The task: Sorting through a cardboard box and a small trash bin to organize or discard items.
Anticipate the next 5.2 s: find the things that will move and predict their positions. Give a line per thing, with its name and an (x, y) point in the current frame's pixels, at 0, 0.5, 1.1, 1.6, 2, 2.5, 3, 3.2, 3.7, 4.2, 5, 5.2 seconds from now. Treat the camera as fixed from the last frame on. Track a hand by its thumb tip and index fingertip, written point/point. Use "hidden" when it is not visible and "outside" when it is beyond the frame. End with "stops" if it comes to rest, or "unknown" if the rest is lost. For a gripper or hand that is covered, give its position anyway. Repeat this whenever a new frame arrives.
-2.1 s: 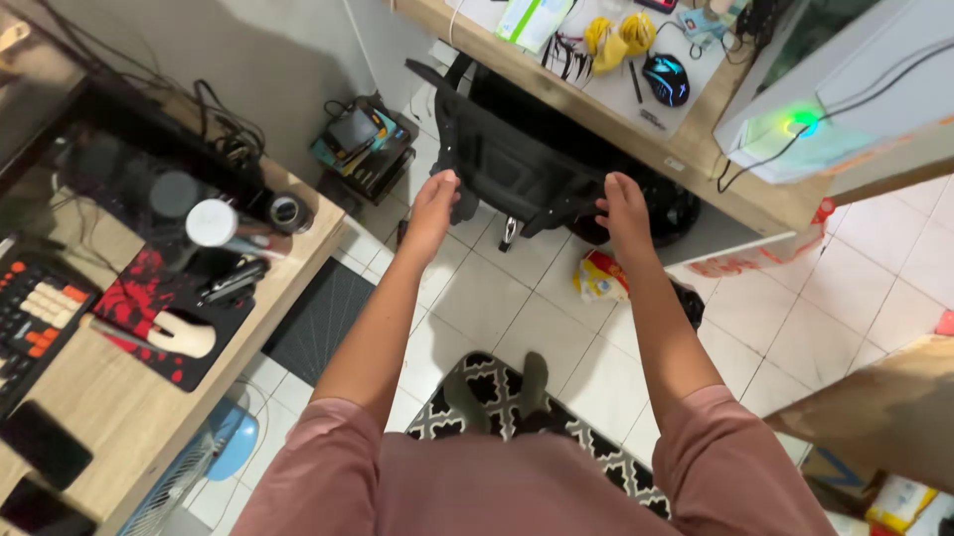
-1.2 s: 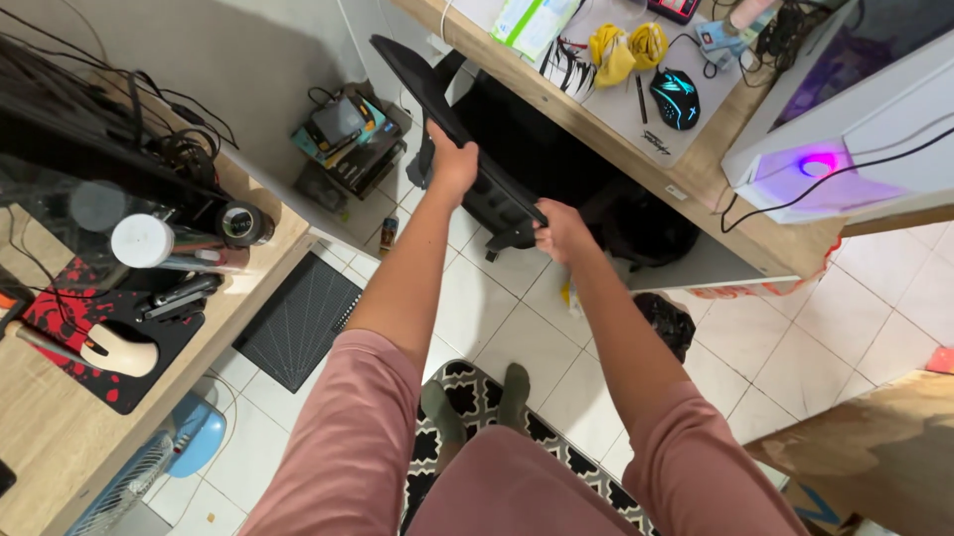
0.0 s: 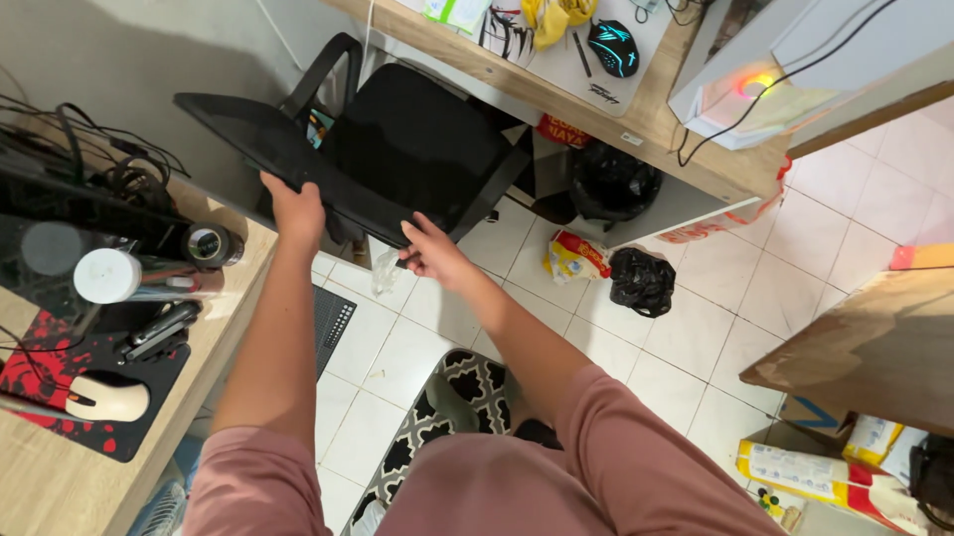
black office chair with armrests: (380, 152) (383, 119) stops
small trash bin with black liner: (614, 182) (614, 182) (614, 182) (614, 182) (614, 182) (603, 143) (591, 141) (583, 146) (525, 219) (550, 379) outside outside
left hand: (310, 184)/(260, 166) (412, 248)/(410, 243) (539, 231)/(536, 231) (563, 208)/(559, 210) (561, 198)/(557, 198) (564, 197)/(556, 193) (557, 197)/(547, 194) (542, 200)/(524, 198) (456, 270)/(435, 271) (427, 386)/(402, 384) outside outside
right hand: (404, 223)/(417, 214) (541, 241)/(539, 234) (605, 218)/(596, 213) (607, 218)/(604, 216) (602, 204)/(599, 207) (607, 176)/(601, 183) (604, 187)/(598, 188) (594, 204)/(588, 204) (546, 248)/(533, 255) (537, 292)/(544, 292) (436, 468)/(448, 465) (402, 491)/(430, 483)

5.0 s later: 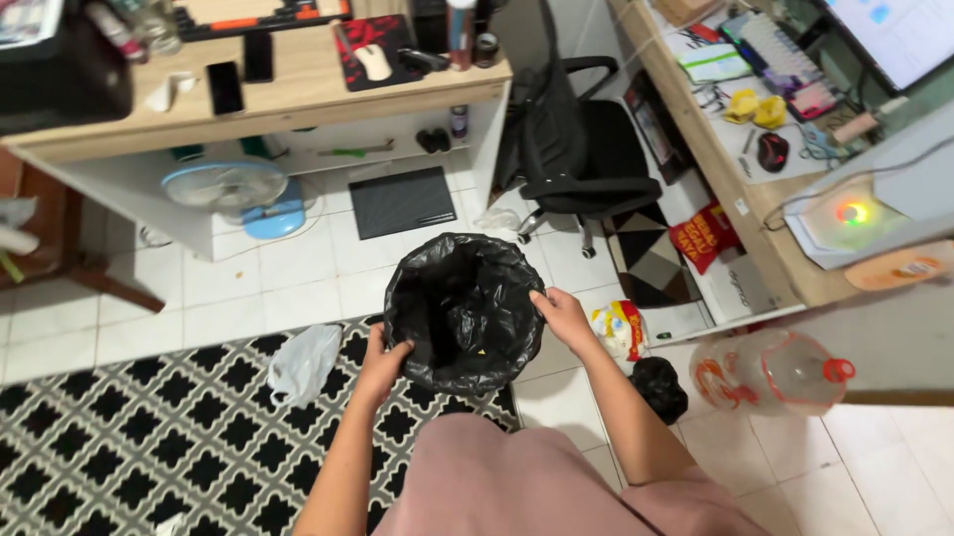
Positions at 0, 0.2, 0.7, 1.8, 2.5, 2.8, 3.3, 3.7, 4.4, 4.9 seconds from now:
small trash bin with black liner: (464, 313) (426, 299) (407, 235) (242, 112) (202, 97) (192, 87) (191, 83) (190, 93) (141, 130) (127, 198)
folded white paper piece: (171, 89) (171, 89) (171, 89) (171, 89) (171, 89) (171, 89) (214, 0) outside (125, 519) (125, 519)
left hand: (410, 342)/(400, 328) (381, 334)/(376, 319) (359, 301)/(363, 302) (250, 222)/(260, 226) (223, 208)/(234, 212) (203, 196)/(214, 208) (190, 186)/(199, 197) (176, 188)/(190, 201) (144, 251)/(155, 264) (135, 305)/(148, 311)
right hand: (534, 296)/(537, 308) (507, 282)/(522, 299) (472, 223)/(472, 231) (322, 120)/(331, 134) (280, 87)/(282, 96) (280, 82)/(273, 73) (288, 85)/(283, 77) (227, 21)/(216, 2) (202, 134)/(188, 129) (170, 153)/(164, 153)

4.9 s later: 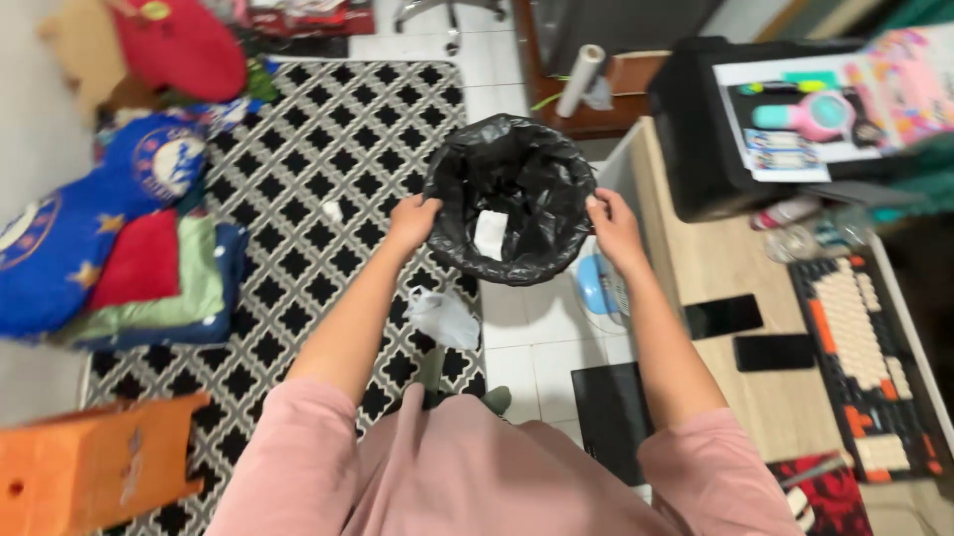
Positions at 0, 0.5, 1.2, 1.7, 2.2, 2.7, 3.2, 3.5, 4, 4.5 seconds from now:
small trash bin with black liner: (508, 199) (413, 186) (254, 158) (244, 112) (254, 18) outside outside outside outside outside
left hand: (436, 201)/(436, 208) (343, 190)/(342, 206) (184, 172)/(191, 184) (175, 124)/(182, 146) (187, 20)/(197, 45) outside outside outside outside outside
right hand: (588, 201)/(591, 192) (489, 167)/(489, 162) (326, 126)/(325, 134) (312, 87)/(314, 90) (317, 3)/(325, 1) outside outside outside outside outside

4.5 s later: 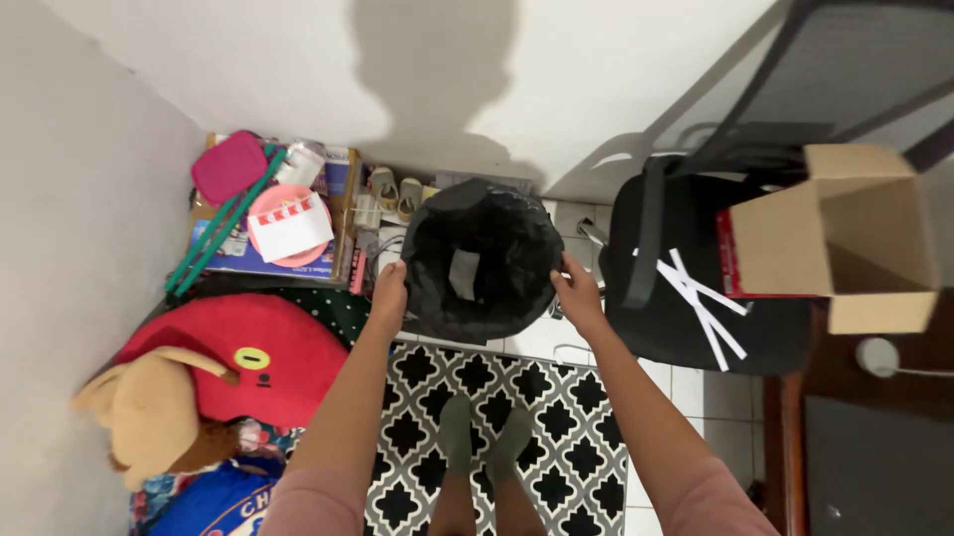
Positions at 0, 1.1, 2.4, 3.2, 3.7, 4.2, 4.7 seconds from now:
small trash bin with black liner: (481, 261) (470, 235) stops
bunch of long white paper strips: (695, 299) (695, 299) (685, 302) (690, 277) (671, 219) (568, 216) (481, 209)
left hand: (399, 262)/(410, 265) (413, 266)/(400, 264) (698, 318)/(718, 285) (706, 225)/(709, 231) (683, 220)/(692, 211) (563, 215)/(568, 217) (488, 210)/(480, 200)
right hand: (553, 273)/(560, 251) (534, 278)/(545, 257) (713, 312)/(711, 304) (750, 273)/(780, 254) (693, 225)/(705, 191) (587, 187)/(561, 202) (523, 194)/(508, 185)

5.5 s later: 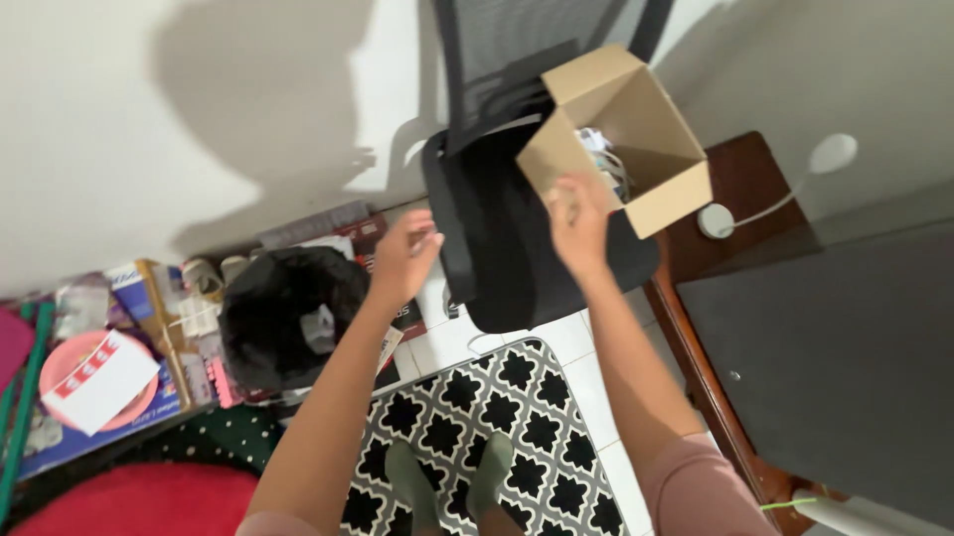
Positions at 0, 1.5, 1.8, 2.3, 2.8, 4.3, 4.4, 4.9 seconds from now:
open cardboard box: (619, 146) (578, 227) (570, 228) (559, 230) (543, 224) (559, 228) stops
light blue product carton: (622, 137) (622, 137) (622, 137) (521, 240) (540, 232) (489, 224) (441, 232) (348, 338)
left hand: (436, 237)/(424, 214) (537, 271)/(523, 254) (531, 279)/(515, 257) (522, 288)/(494, 252) (509, 282)/(481, 251) (502, 296)/(468, 247) (455, 303)/(414, 253) (336, 360)/(321, 360)
right hand: (551, 196)/(557, 184) (642, 254)/(668, 222) (533, 252)/(551, 227) (523, 277)/(543, 244) (567, 250)/(576, 219) (519, 300)/(516, 255) (479, 311)/(473, 265) (353, 357)/(363, 342)

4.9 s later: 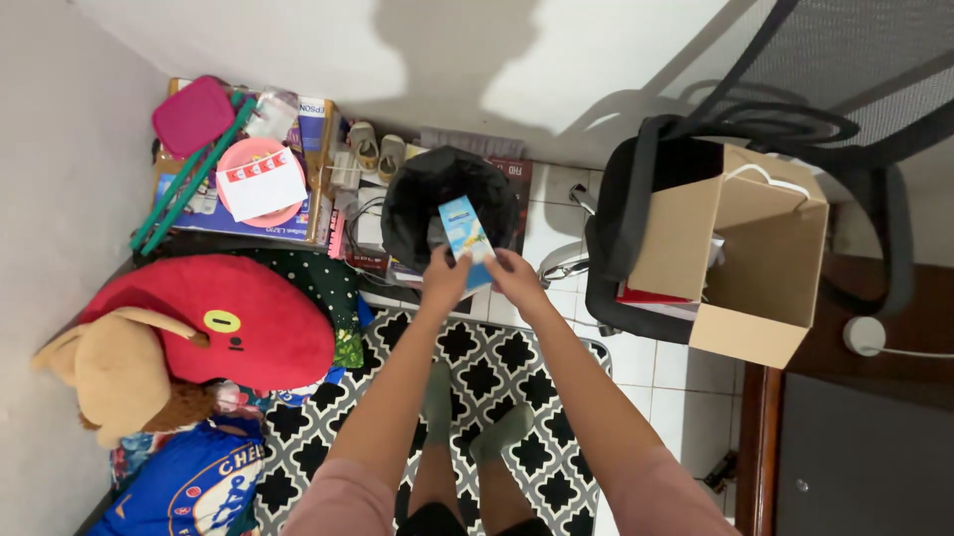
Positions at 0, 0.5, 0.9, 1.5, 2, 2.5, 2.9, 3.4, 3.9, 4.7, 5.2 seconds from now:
open cardboard box: (730, 253) (730, 253) (730, 253) (730, 271) (719, 269) stops
light blue product carton: (467, 240) (427, 230) stops
bunch of white paper scraps and strips: (715, 252) (715, 252) (715, 252) (715, 252) (715, 252) (717, 258) (691, 268) (682, 244) (715, 231) (642, 192) (460, 226)
left hand: (468, 253)/(450, 246) (478, 275)/(456, 259) (584, 283)/(566, 254) (724, 265)/(707, 235) (754, 261)/(758, 209) (748, 259)/(732, 255) (744, 253)/(725, 234) (747, 241)/(728, 227) (744, 240)/(726, 222) (667, 197)/(630, 168) (457, 230)/(445, 217)
right hand: (485, 260)/(492, 252) (514, 296)/(515, 282) (668, 283)/(661, 270) (763, 220)/(790, 190) (785, 241)/(782, 234) (737, 285)/(730, 265) (693, 265)/(693, 253) (677, 246)/(678, 241) (754, 241)/(755, 222) (697, 206)/(685, 175) (464, 228)/(463, 208)

